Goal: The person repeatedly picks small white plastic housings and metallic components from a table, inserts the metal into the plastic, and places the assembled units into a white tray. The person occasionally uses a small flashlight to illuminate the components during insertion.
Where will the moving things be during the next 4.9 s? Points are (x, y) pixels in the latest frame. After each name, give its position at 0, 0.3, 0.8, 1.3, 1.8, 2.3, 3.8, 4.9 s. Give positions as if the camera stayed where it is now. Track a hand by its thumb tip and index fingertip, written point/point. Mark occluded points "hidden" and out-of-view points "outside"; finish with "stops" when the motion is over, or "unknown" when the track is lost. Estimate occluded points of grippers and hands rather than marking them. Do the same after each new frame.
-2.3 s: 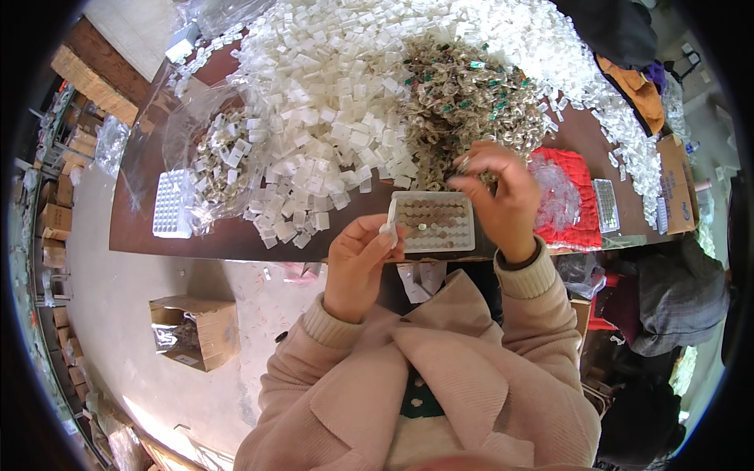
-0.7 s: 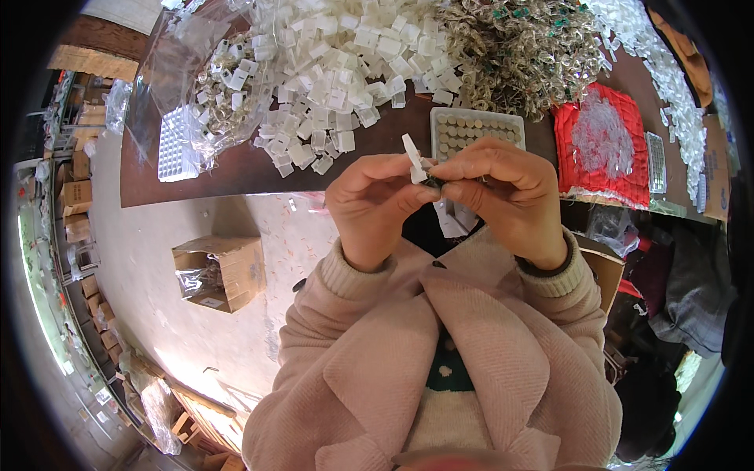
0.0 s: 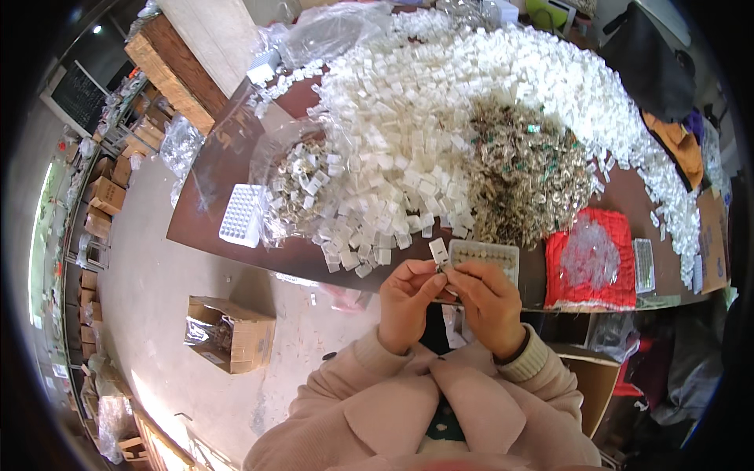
white hinged plastic housing: (439, 254) (439, 255) (434, 260) (430, 271) (432, 274) (419, 267) (433, 279) (466, 277)
coiled LED wire with circuit board: (442, 271) (441, 272) (437, 276) (473, 300) (472, 301) (458, 300) (454, 322) (470, 315)
left hand: (436, 275)/(432, 263) (434, 279)/(436, 264) (433, 283)/(430, 269) (434, 295)/(422, 282) (435, 296)/(421, 283) (423, 288)/(408, 275) (426, 296)/(421, 286) (450, 292)/(453, 282)
right hand: (458, 282)/(452, 270) (460, 284)/(450, 276) (456, 291)/(446, 277) (450, 299)/(453, 280) (453, 297)/(457, 276) (438, 297)/(450, 275) (449, 318)/(446, 299) (496, 287)/(499, 279)

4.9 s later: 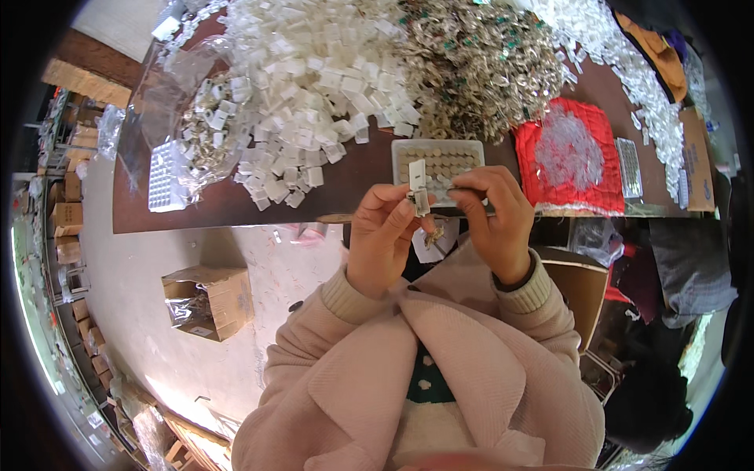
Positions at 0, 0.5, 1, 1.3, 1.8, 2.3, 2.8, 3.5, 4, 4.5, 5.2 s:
white hinged plastic housing: (418, 186) (417, 185) (417, 190) (393, 180) (376, 191) (398, 191) (398, 186) (415, 205) (403, 206) (406, 207) (437, 220)
coiled LED wire with circuit board: (431, 233) (427, 235) (421, 243) (406, 235) (391, 239) (411, 244) (402, 246) (421, 250) (404, 243) (407, 248) (431, 255)
left hand: (401, 207)/(403, 194) (402, 210)/(405, 192) (398, 212)/(402, 199) (378, 209)/(381, 194) (363, 211)/(362, 196) (386, 214)/(387, 201) (380, 209)/(380, 197) (391, 215)/(397, 201) (375, 200)/(403, 195) (407, 215)/(414, 210) (427, 214)/(433, 211)
right hand: (460, 193)/(461, 184) (433, 214)/(425, 198) (427, 212)/(426, 188) (423, 213)/(412, 194) (431, 187)/(425, 178) (419, 204)/(414, 195) (408, 233)/(405, 207) (420, 200)/(422, 184) (420, 219)/(412, 207) (429, 225)/(421, 208) (540, 189)/(544, 181)

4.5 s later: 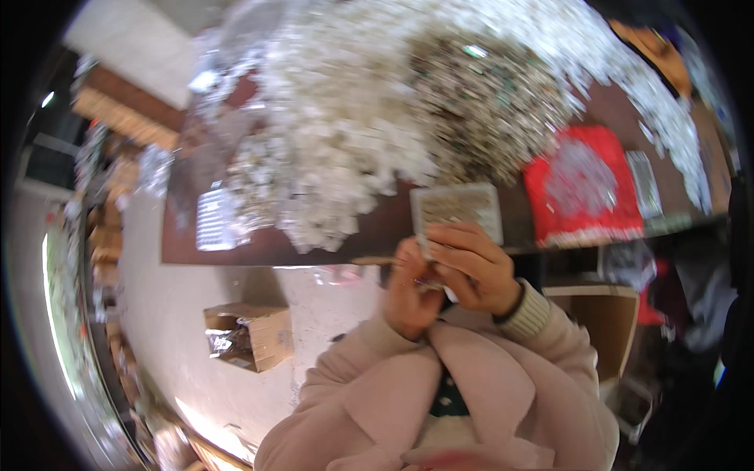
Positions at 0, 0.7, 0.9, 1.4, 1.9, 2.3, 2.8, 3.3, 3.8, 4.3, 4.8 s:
white hinged plastic housing: (425, 248) (455, 259) (462, 257) (455, 256) (444, 256) (411, 237) (398, 240) (384, 244) (389, 257) (373, 250) (385, 253)
coiled LED wire with circuit board: (429, 284) (451, 289) (454, 283) (439, 281) (433, 281) (418, 266) (401, 270) hidden hidden hidden hidden
coiled LED wire with circuit board: hidden hidden hidden hidden hidden hidden (455, 145) (421, 206) (420, 244) (445, 243) (471, 243)
left hand: (428, 256)/(434, 251) (446, 254)/(452, 250) (447, 252)/(455, 245) (441, 249)/(451, 239) (437, 256)/(436, 245) (400, 236)/(410, 223) (395, 235)/(402, 229) (405, 237)/(405, 226) (410, 251)/(410, 238) (397, 235)/(387, 221) (362, 212)/(358, 211)
right hand: (445, 263)/(436, 249) (555, 220)/(558, 213) (547, 223)/(548, 217) (470, 266)/(457, 234) (458, 257)/(460, 244) (467, 194)/(459, 182) (468, 151)/(460, 141) (430, 215)/(429, 194) (429, 258)/(422, 238) (435, 241)/(428, 232) (449, 239)/(442, 228)

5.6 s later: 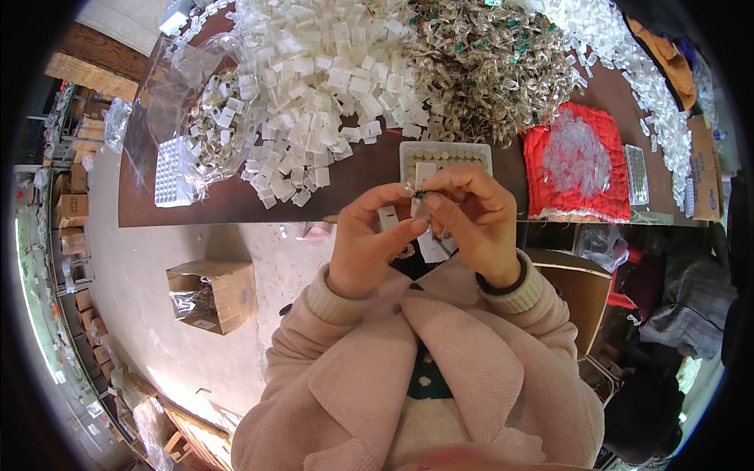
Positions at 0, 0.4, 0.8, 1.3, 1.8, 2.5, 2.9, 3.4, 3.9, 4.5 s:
white hinged plastic housing: (388, 218) (366, 216) (356, 231) (351, 232) (336, 226) (352, 219) (353, 222) hidden hidden hidden
white hinged plastic housing: (423, 181) (388, 185) (379, 200) (383, 203) (354, 200) (367, 186) (370, 188) (354, 182) (409, 197) (423, 194)
coiled LED wire with circuit board: (424, 195) (416, 201) (449, 219) (454, 217) (447, 221) (437, 226) (440, 222) (394, 228) (425, 247) (431, 247)
left hand: (416, 226)/(413, 194) (392, 209)/(384, 195) (395, 221)/(371, 210) (393, 222)/(377, 211) (371, 215)/(349, 209) (376, 211)/(354, 199) (376, 212)/(357, 201) (352, 201)/(344, 188) (396, 215)/(394, 204) (411, 218)/(409, 204)
right hand: (432, 203)/(426, 186) (426, 204)/(426, 192) (416, 217)/(415, 204) (414, 221)/(409, 202) (402, 220)/(393, 206) (402, 216)/(405, 198) (408, 207)/(421, 193) (426, 220)/(430, 206) (471, 180)/(466, 166) (442, 224)/(436, 203)

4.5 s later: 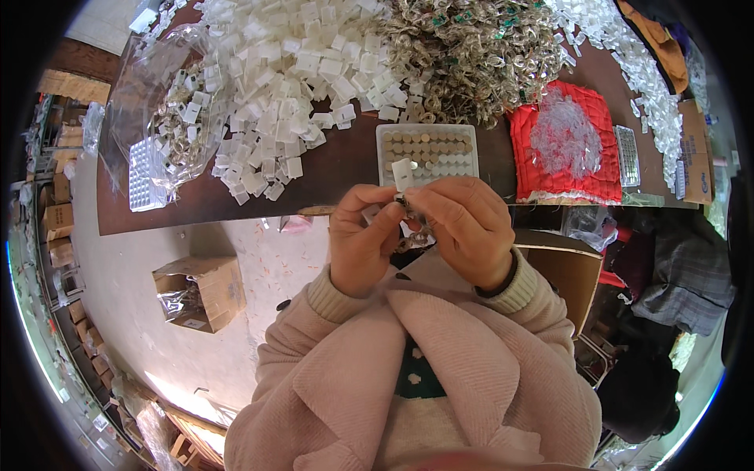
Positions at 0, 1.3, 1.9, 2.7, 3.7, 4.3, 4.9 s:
white hinged plastic housing: (403, 180) (390, 178) (396, 206) (437, 211) (449, 212) (420, 219) (369, 200)
coiled LED wire with circuit board: (413, 237) (402, 241) (410, 248) (438, 249) (458, 251) (430, 251) (381, 225)
left hand: (392, 207)/(389, 192) (375, 200)/(377, 194) (378, 201)/(385, 196) (416, 204)/(428, 192) (436, 205)/(439, 193) (404, 217)/(404, 211) (348, 192)/(355, 185)
right hand: (425, 213)/(417, 192) (407, 218)/(399, 197) (406, 219)/(401, 200) (445, 225)/(451, 211) (503, 187)/(507, 178) (441, 213)/(435, 208) (430, 117)/(444, 106)

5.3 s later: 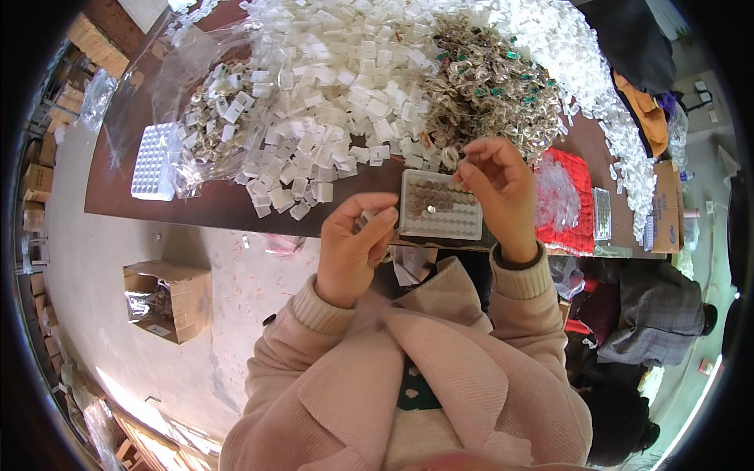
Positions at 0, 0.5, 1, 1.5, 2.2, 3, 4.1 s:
white hinged plastic housing: (366, 218) (368, 243) (374, 243) hidden hidden hidden hidden
white hinged plastic housing: hidden hidden hidden hidden (446, 220) (413, 211) (401, 214)
coiled LED wire with circuit board: (452, 159) (414, 240) (416, 236) (467, 242) (463, 241) (450, 241) (450, 253)
left hand: (388, 216)/(390, 200) (397, 236)/(399, 224) (399, 235)/(398, 222) (347, 153)/(347, 150) (434, 243)/(444, 227) (411, 232)/(405, 206) (407, 241)/(388, 225)
right hand: (463, 168)/(467, 151) (436, 240)/(436, 206) (428, 241)/(431, 224) (455, 237)/(457, 225) (471, 214)/(468, 201) (455, 235)/(458, 223) (431, 244)/(438, 227)

